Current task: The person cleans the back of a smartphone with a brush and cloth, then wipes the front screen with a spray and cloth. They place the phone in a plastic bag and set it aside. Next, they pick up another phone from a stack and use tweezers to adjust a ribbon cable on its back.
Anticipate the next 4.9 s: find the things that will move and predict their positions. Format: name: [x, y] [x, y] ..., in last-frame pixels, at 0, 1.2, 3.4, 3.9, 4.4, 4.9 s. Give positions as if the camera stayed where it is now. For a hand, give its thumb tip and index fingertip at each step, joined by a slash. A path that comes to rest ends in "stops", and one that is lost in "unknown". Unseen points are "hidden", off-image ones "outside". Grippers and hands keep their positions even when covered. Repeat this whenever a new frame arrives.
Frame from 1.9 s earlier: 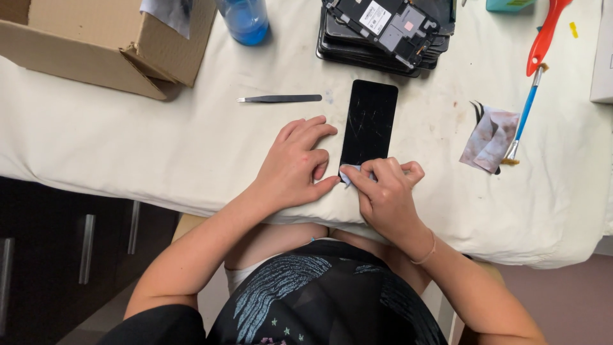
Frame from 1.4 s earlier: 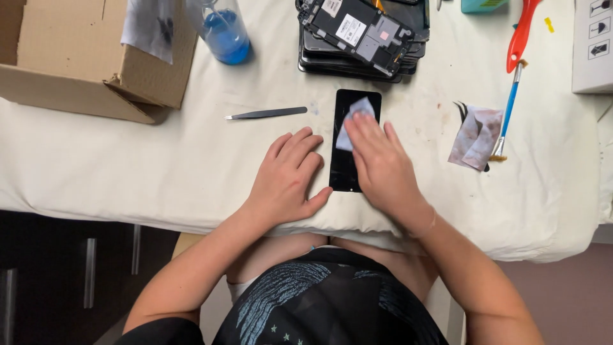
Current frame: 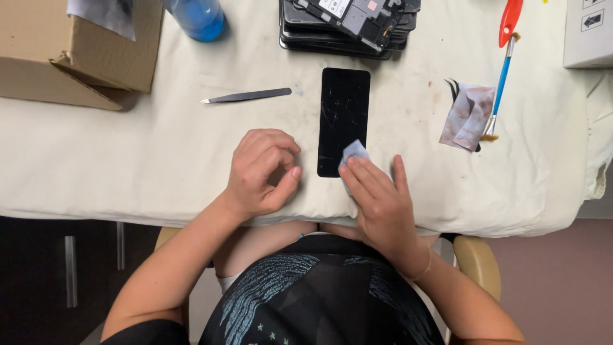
small pale blue cloth: [353, 156] [324, 142] hidden hidden outside outside
clear plastic bag: hidden hidden hidden outside outside [286, 207]
right hand: [334, 203]/[343, 169] [333, 176]/[313, 152] [509, 36]/[527, 9] outside outside [352, 238]/[330, 237]

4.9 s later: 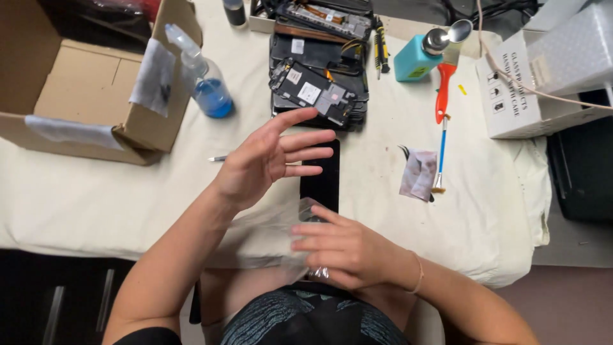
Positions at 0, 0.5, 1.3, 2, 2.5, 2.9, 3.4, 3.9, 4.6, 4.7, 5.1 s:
cracked black phone screen: [320, 182] [320, 182] [319, 178] [324, 177] [460, 113] [452, 78] [420, 79] [385, 90] [326, 138] [326, 148] [316, 158]
clear plastic bag: [273, 240] [289, 204] [278, 194] [269, 176] [288, 175] [312, 182] [314, 182] [334, 164] [329, 128] [328, 133] [339, 132]
left hand: [278, 136]/[317, 116] [254, 177]/[256, 169] [251, 133]/[257, 117] [247, 132]/[242, 118] [282, 149]/[276, 134] [323, 155]/[320, 140] [320, 154]/[319, 139] [317, 135]/[326, 124] [306, 103]/[319, 89] [307, 100]/[321, 88] [314, 117]/[322, 91]
right hand: [324, 264]/[308, 267] [314, 255]/[298, 238] [313, 172]/[343, 144] [341, 166]/[336, 158] [469, 138]/[484, 129] [461, 98]/[486, 83] [431, 101]/[450, 83] [395, 111]/[409, 88] [368, 113]/[364, 104] [371, 114]/[366, 107] [354, 150]/[353, 136]

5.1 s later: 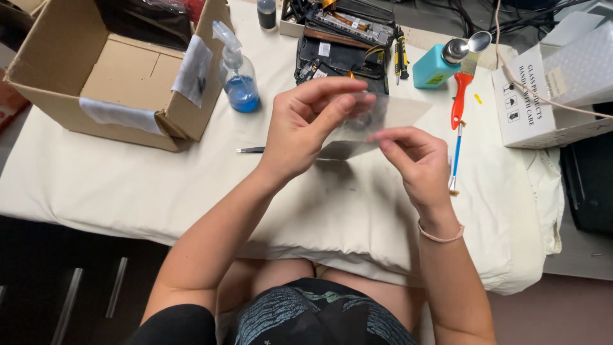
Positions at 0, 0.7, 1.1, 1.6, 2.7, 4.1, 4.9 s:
cracked black phone screen: [345, 149] [358, 155] [352, 149] [273, 152] [159, 24] [153, 21] [153, 21]
clear plastic bag: [369, 125] [353, 125] [351, 135] [274, 152] [161, 29] [152, 24] [152, 24]
phone chassis with white labels: [318, 74] [318, 74] [318, 74] [318, 74] [318, 74] [341, 94] [341, 82]
left hand: [352, 106]/[360, 84] [339, 149]/[305, 104] [334, 154]/[343, 140] [243, 141]/[246, 148] [101, 13]/[101, 1] [321, 105]/[312, 77] [318, 97]/[304, 70]
right hand: [380, 143]/[379, 131] [380, 135]/[387, 110] [366, 157]/[361, 129] [274, 155]/[271, 144] [253, 167]/[249, 147] [374, 116]/[384, 98] [392, 112]/[397, 95]

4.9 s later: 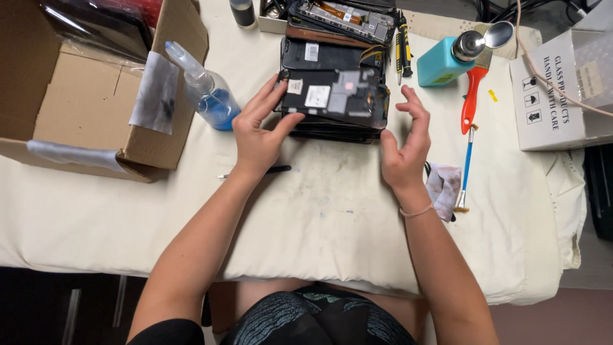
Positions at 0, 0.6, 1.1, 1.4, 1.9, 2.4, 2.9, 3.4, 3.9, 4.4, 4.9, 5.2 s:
phone chassis with white labels: [328, 95] [334, 111] [335, 107] stops
phone screen with ribbon cable and barcode: [331, 56] [336, 61] [385, 32] [408, 96] [355, 193] [347, 192] [346, 190] [345, 198] [339, 220] [339, 222] [342, 188] [341, 189]
brown-stained cloth: [443, 190] [443, 190] [443, 190] [443, 190] [443, 190] [443, 190] [443, 190] [443, 190] [443, 190] [443, 190] [443, 190] [429, 197]
left hand: [301, 112]/[283, 83] [317, 127]/[300, 97] [316, 122]/[299, 95] [323, 134]/[292, 87] [341, 179]/[350, 161] [331, 176]/[333, 146] [330, 173]/[333, 144] [349, 213]/[363, 195] [348, 167]/[357, 167] [343, 240]/[357, 213] [347, 234]/[354, 193] [346, 234]/[349, 197]
right hand: [388, 126]/[394, 108] [380, 72]/[390, 78] [425, 61]/[435, 53] [459, 126]/[477, 99] [374, 155]/[372, 140] [349, 198]/[365, 141] [335, 215]/[377, 137] [346, 212]/[379, 142] [362, 173]/[362, 164] [378, 196]/[374, 193] [443, 165]/[445, 161] [444, 169]/[443, 171]

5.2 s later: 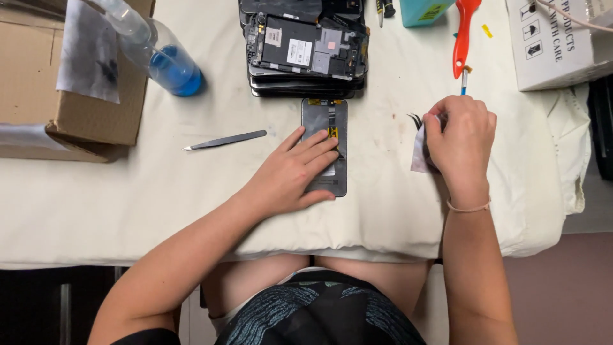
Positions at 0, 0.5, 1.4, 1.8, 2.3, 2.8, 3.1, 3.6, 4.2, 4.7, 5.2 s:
straight black tweezers: [227, 140] [227, 140] [234, 139] [231, 141] [281, 135] [311, 112] [312, 123] [311, 130] [313, 131] [316, 136] [307, 140]
curved black tweezers: [416, 121] [416, 121] [416, 121] [476, 165] [465, 171] [359, 102] [353, 102] [351, 136] [353, 137] [350, 143] [339, 130]
brown-stained cloth: [422, 149] [420, 139] [428, 111] [474, 129] [430, 123] stops
left hand: [334, 197]/[335, 156] [334, 197]/[336, 164] [224, 150]/[221, 142] [229, 149]/[236, 139] [278, 147]/[290, 131] [311, 108]/[321, 110] [315, 120]/[322, 121] [301, 134]/[311, 137] [303, 135]/[311, 141] [305, 134]/[307, 137] [301, 141]/[296, 145]
right hand: [438, 116]/[437, 118] [425, 119]/[431, 120] [443, 124]/[457, 130] [455, 157]/[495, 134] [466, 181]/[458, 163] [365, 109]/[352, 101] [359, 110]/[346, 103] [354, 137]/[342, 138] [354, 138]/[342, 140] [354, 147]/[342, 145] [342, 130]/[335, 122]

